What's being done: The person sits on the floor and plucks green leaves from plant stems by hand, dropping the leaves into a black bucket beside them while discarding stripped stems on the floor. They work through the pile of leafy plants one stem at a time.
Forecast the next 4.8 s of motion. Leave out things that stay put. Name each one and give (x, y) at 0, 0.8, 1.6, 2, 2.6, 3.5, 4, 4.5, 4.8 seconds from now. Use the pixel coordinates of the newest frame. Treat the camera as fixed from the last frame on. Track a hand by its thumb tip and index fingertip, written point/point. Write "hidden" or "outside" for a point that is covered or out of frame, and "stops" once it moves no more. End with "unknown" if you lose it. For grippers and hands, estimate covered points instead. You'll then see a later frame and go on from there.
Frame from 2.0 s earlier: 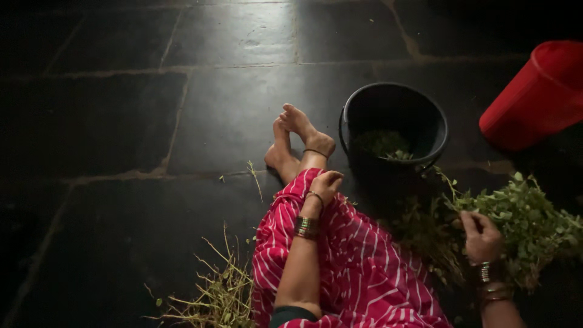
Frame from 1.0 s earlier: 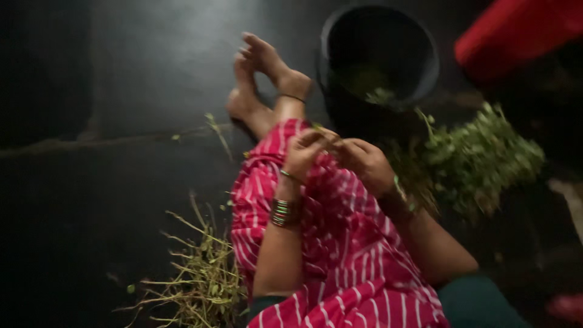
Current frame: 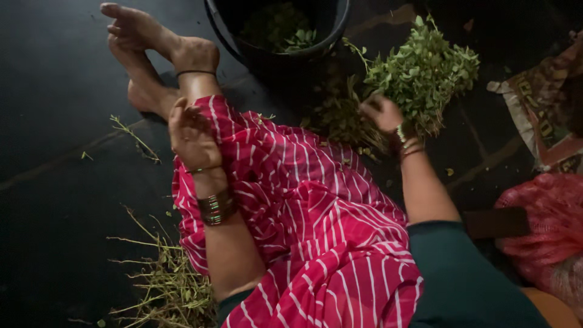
thin green plant stem: hidden (257, 90) (257, 119) (241, 121) (237, 118) (237, 111) (156, 118) (154, 133) (154, 141)
left hand: (177, 112)/(182, 101) (256, 103)/(255, 95) (241, 102)/(243, 97) (232, 98)/(233, 96) (223, 98)/(222, 96) (221, 98)/(222, 95) (173, 112)/(172, 108) (128, 145)/(152, 122) (140, 129)/(159, 120)
right hand: (357, 104)/(359, 104) (303, 115)/(299, 116) (295, 97)/(282, 104) (265, 136)/(265, 134) (250, 126)/(246, 135) (258, 125)/(239, 120) (247, 168)/(245, 175) (344, 1)/outside (352, 132)/(362, 129)

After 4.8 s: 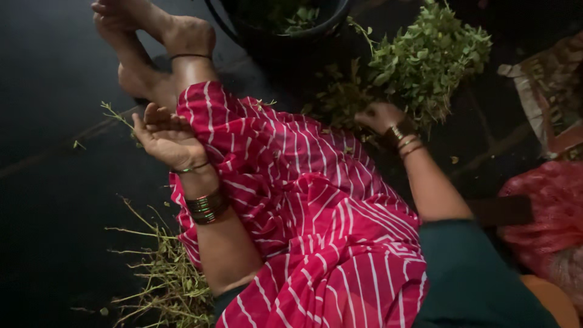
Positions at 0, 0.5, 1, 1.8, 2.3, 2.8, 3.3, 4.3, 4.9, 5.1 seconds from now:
thin green plant stem: (146, 129) (145, 143) stops
short thin plant stem: hidden hidden (326, 114) (252, 94) (243, 88) (243, 90) (209, 93) (119, 160) stops
left hand: (130, 117)/(150, 107) (263, 100)/(260, 97) (270, 104)/(267, 97) (245, 87)/(246, 82) (234, 79)/(235, 78) (232, 75)/(231, 77) (192, 79)/(190, 78) (116, 137)/(139, 116) (184, 98)/(187, 96) (243, 94)/(240, 91)
right hand: (354, 117)/(365, 114) (340, 118)/(350, 112) (313, 116)/(320, 112) (310, 84)/(302, 93) (261, 103)/(259, 103) (263, 97)/(258, 105) (260, 129)/(270, 143) outside (356, 110)/(360, 103) (358, 90)/(360, 87)

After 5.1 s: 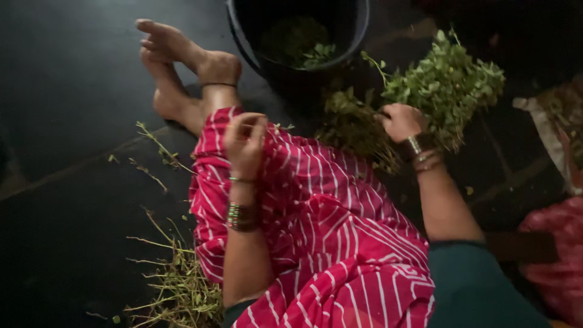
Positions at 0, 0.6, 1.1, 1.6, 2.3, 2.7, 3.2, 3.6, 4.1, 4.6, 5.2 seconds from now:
branched leafy stem: (369, 117) (262, 91) (215, 85) (269, 107) (241, 85) (229, 87) (239, 85) (201, 108) (204, 96) (195, 111) (264, 91)
slender leafy sprig: hidden (302, 78) (289, 94) (317, 115) (278, 126) (279, 129) (276, 129) (259, 122) (267, 121) (251, 113) (283, 125)
left hand: (262, 118)/(260, 115) (301, 123)/(288, 119) (249, 105)/(255, 98) (292, 129)/(291, 116) (264, 116)/(265, 111) (255, 112)/(256, 106) (263, 114)/(264, 109) (236, 108)/(237, 106) (242, 109)/(242, 104) (233, 109)/(231, 107) (278, 127)/(274, 125)
right hand: (371, 118)/(374, 115) (314, 105)/(309, 107) (298, 112)/(294, 106) (305, 114)/(301, 111) (280, 136)/(282, 125) (322, 99)/(318, 112) (284, 137)/(283, 138) (274, 214)/(277, 217) (287, 123)/(274, 127) (276, 164)/(271, 170) (305, 255)/(290, 271)

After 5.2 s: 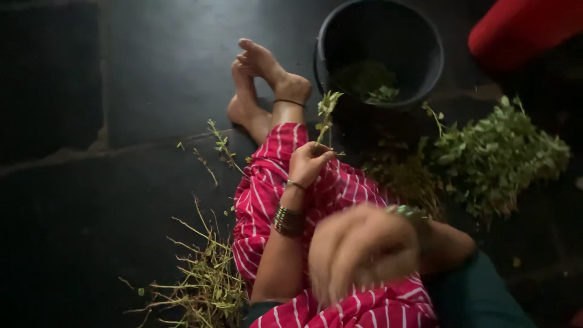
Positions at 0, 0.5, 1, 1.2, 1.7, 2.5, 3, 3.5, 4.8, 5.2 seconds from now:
branched leafy stem: (325, 118) (322, 114) (323, 114) (305, 113) (346, 138) (316, 134) (303, 151) (305, 141) (290, 138) (277, 131)
slender leafy sprig: (335, 152) (334, 152) (335, 153) (333, 153) hidden hidden (333, 139) stops
left hand: (330, 153)/(326, 151) (329, 150)/(326, 149) (329, 146)/(320, 138) (323, 141)/(309, 130) (337, 155)/(341, 161) (316, 137)/(316, 133) (297, 130)/(297, 129) (296, 129)/(296, 128) (281, 131)/(280, 130) (270, 133)/(271, 129)

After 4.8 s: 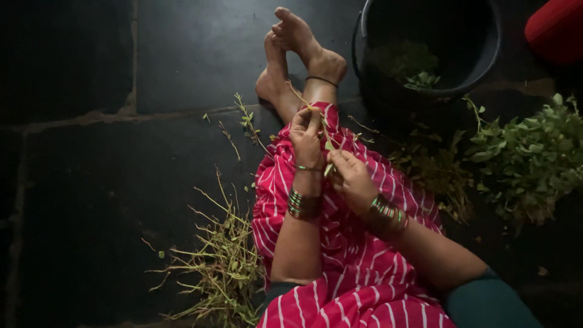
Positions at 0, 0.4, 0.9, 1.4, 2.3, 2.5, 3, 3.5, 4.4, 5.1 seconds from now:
branched leafy stem: (317, 118) (304, 110) (328, 110) (223, 141) stops
long leafy stem: hidden hidden hidden hidden hidden (453, 147) (416, 159) (392, 231) (420, 219) (406, 208)
left hand: (310, 109)/(309, 108) (298, 110)/(299, 106) (327, 114)/(327, 111) (253, 115)/(272, 106) (306, 109)/(302, 104) (331, 138)/(329, 129) (407, 227)/(411, 216) (412, 241)/(410, 236) (380, 236)/(375, 229) (338, 227)/(337, 224)
right hand: (335, 158)/(328, 166) (351, 161)/(345, 179) (348, 132)/(345, 135) (441, 18)/(444, 15) (433, 169)/(440, 172) (461, 160)/(461, 164) (429, 188)/(423, 182) (419, 241)/(420, 229) (448, 211)/(450, 205) (454, 212)/(462, 207)

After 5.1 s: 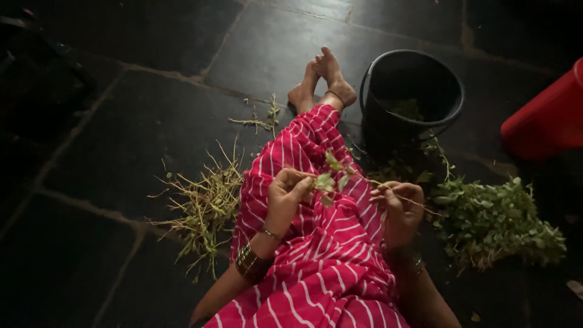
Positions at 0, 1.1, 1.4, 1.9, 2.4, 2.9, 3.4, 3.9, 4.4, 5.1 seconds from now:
long leafy stem: (357, 178) (350, 190) (337, 188) (316, 199) (307, 193) (317, 194) (311, 181) (320, 191) (344, 179) (336, 190)
left hand: (307, 179)/(306, 177) (341, 193)/(351, 181) (327, 171)/(326, 166) (317, 179)/(320, 179) (300, 170)/(301, 166) (317, 174)/(318, 170) (307, 160)/(310, 158) (314, 166)/(317, 163) (340, 150)/(344, 148) (334, 174)/(339, 174)
right hand: (390, 190)/(395, 186) (365, 207)/(368, 202) (364, 205)/(361, 199) (348, 197)/(341, 191) (372, 186)/(362, 186) (330, 209)/(327, 216) (361, 199)/(352, 203) (335, 202)/(332, 210) (365, 217)/(362, 225) (337, 214)/(331, 206)

